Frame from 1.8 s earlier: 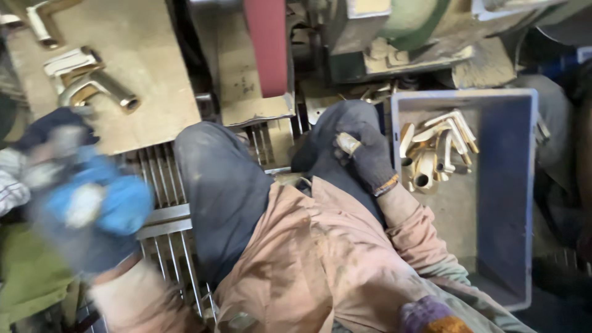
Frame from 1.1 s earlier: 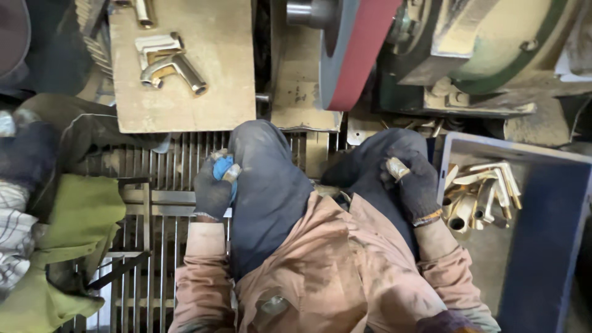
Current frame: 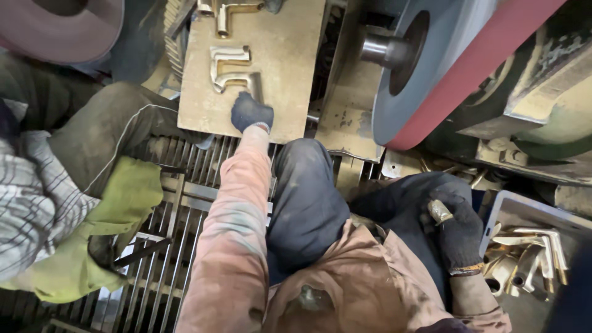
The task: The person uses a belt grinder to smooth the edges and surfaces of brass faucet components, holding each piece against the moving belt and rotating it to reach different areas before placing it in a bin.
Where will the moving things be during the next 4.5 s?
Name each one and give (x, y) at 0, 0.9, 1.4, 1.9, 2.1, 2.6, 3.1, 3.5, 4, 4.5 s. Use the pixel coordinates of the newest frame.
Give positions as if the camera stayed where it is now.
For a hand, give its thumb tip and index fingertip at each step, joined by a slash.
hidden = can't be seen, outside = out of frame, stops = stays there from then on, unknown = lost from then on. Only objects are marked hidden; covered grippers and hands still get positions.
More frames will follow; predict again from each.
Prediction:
brass faucet spout: (248, 80) (255, 104) (261, 130) (332, 200) (403, 234) (442, 237) (416, 227) (391, 240) (383, 237) (408, 237)
blue cloth: hidden hidden (265, 165) (291, 218) (345, 229) (299, 194) (313, 192) (342, 210) (329, 202) (354, 200)
left hand: (260, 105)/(248, 100) (272, 128)/(256, 119) (265, 145)/(259, 133) (310, 216)/(304, 178) (369, 259)/(369, 215) (323, 204)/(297, 164) (325, 199)/(316, 168) (356, 214)/(365, 192) (337, 185)/(351, 176) (350, 186)/(362, 181)
right hand: (434, 204)/(433, 197) (435, 200)/(434, 192) (438, 204)/(436, 197) (398, 225)/(389, 215) (376, 238)/(369, 205) (410, 216)/(396, 208) (369, 250)/(374, 232) (369, 248)/(367, 233) (385, 228)/(377, 215) (404, 213)/(393, 208)

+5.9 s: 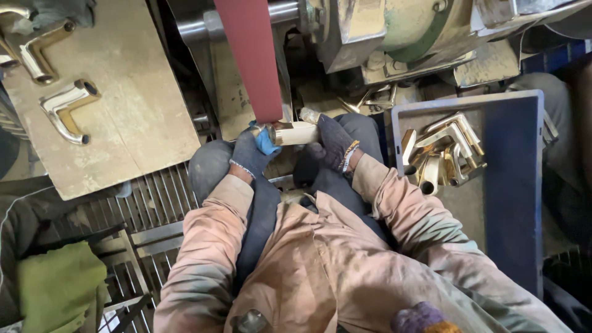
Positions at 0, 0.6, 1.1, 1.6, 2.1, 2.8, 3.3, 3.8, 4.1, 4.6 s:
brass faucet spout: (289, 135) (288, 139) (286, 134) (284, 137) (282, 133) (301, 178) (297, 165) (290, 135) (288, 129) (289, 171)
blue cloth: (265, 140) (261, 140) (265, 143) (262, 142) (263, 143) (269, 175) (264, 163) (262, 143) (262, 140) (260, 169)
left hand: (278, 146)/(273, 129) (267, 134)/(269, 126) (271, 138)/(272, 127) (264, 132)/(270, 123) (260, 130)/(267, 123) (269, 159)/(277, 145) (270, 145)/(275, 132) (273, 131)/(276, 121) (274, 131)/(277, 120) (270, 157)/(275, 139)
right hand: (314, 113)/(301, 125) (312, 144)/(309, 123) (305, 130)/(301, 112) (308, 133)/(302, 120) (298, 130)/(297, 118) (320, 161)/(317, 150) (318, 133)/(313, 132) (300, 103)/(301, 117) (295, 97)/(297, 114) (307, 149)/(303, 144)

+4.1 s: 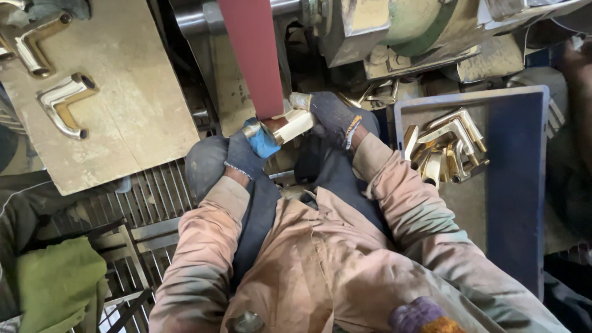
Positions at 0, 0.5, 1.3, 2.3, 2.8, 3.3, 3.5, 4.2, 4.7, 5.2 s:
brass faucet spout: (288, 129) (288, 172) (291, 168) (304, 147) (307, 148) (303, 154) (296, 161) (286, 116) stops
blue cloth: (261, 140) (259, 170) (259, 169) (174, 180) (193, 175) (214, 174) (247, 169) (243, 131) (250, 130) (249, 133)
left hand: (274, 130)/(276, 118) (269, 158)/(274, 139) (263, 160)/(265, 142) (196, 178)/(154, 158) (211, 177)/(173, 157) (230, 177)/(210, 160) (257, 173)/(247, 148) (248, 125)/(242, 107) (251, 123)/(247, 109) (252, 126)/(249, 112)
right hand: (294, 96)/(296, 113) (307, 149)/(303, 144) (305, 141)/(299, 126) (303, 166)/(302, 151) (305, 167)/(303, 149) (304, 173)/(304, 152) (301, 178)/(300, 149) (288, 128)/(285, 110) (289, 119)/(287, 110) (291, 119)/(291, 114)

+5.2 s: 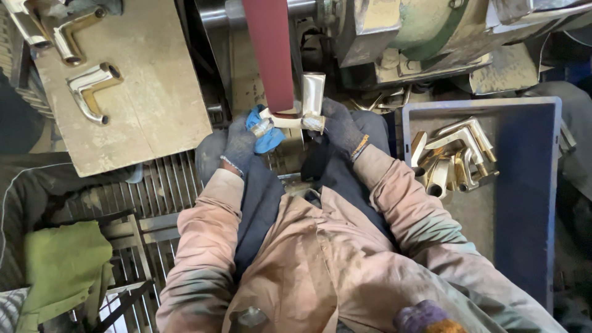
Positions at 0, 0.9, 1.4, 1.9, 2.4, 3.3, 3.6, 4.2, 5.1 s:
left hand: (267, 123)/(265, 110) (272, 124)/(275, 121) (267, 131)/(264, 116) (264, 131)/(257, 111) (266, 132)/(259, 112) (266, 130)/(259, 109) (266, 134)/(258, 112) (268, 133)/(260, 112) (266, 124)/(258, 106)
right hand: (305, 118)/(305, 114) (309, 110)/(304, 116) (308, 117)/(308, 113) (306, 118)/(306, 111) (302, 117)/(302, 107) (302, 119)/(303, 105) (305, 122)/(306, 106) (304, 123)/(306, 105) (298, 119)/(299, 92)

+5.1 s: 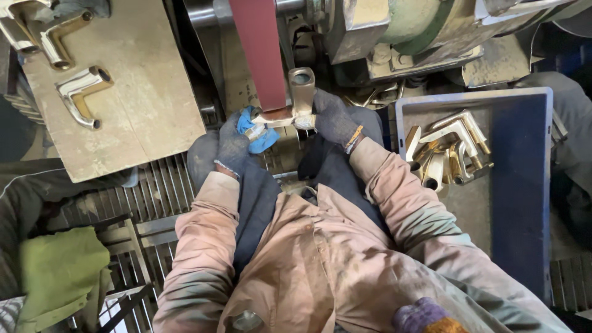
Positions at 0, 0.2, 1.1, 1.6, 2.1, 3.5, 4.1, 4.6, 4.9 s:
brass faucet spout: (294, 110) (294, 109) (291, 106) (288, 107) (287, 105) (286, 117) (287, 113) (298, 143) (307, 137)
blue cloth: (256, 131) (258, 131) (255, 132) (251, 133) (253, 135) (248, 138) (249, 136) (261, 155) (270, 143)
left hand: (261, 126)/(253, 107) (260, 125)/(254, 109) (258, 123)/(252, 108) (253, 122)/(251, 110) (255, 123)/(253, 113) (254, 137)/(243, 115) (252, 130)/(242, 115) (264, 152)/(261, 131) (272, 134)/(272, 120)
right hand: (293, 121)/(293, 93) (293, 118)/(293, 97) (294, 108)/(293, 100) (290, 110)/(289, 99) (289, 103)/(291, 108) (295, 124)/(292, 108) (288, 120)/(285, 101) (304, 162)/(303, 133) (308, 153)/(308, 130)

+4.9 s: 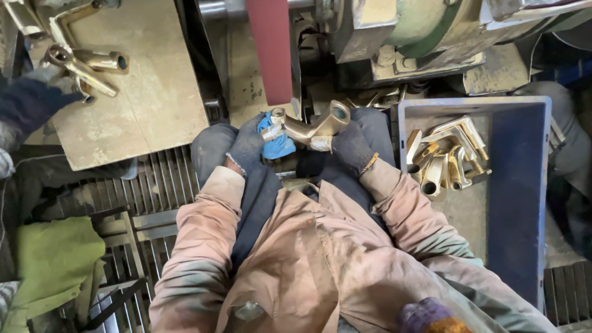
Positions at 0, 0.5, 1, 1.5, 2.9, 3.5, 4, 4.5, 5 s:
brass faucet spout: (313, 130) (313, 130) (310, 130) (354, 139) (459, 167) (447, 171) stops
blue cloth: (275, 137) (276, 136) (273, 135) (281, 132) (269, 143) (258, 134) (253, 132) (184, 130) (135, 105)
left hand: (277, 128)/(278, 115) (282, 123)/(283, 116) (278, 121)/(278, 114) (283, 125)/(279, 115) (276, 138)/(271, 126) (262, 125)/(262, 117) (256, 120)/(251, 119) (177, 128)/(175, 114) (135, 95)/(112, 88)
right hand: (312, 147)/(313, 124) (312, 137)/(312, 123) (311, 128)/(312, 124) (359, 136)/(357, 133) (454, 170)/(440, 175) (357, 117)/(356, 118) (351, 104)/(355, 107) (354, 104)/(358, 104) (349, 103)/(354, 101)

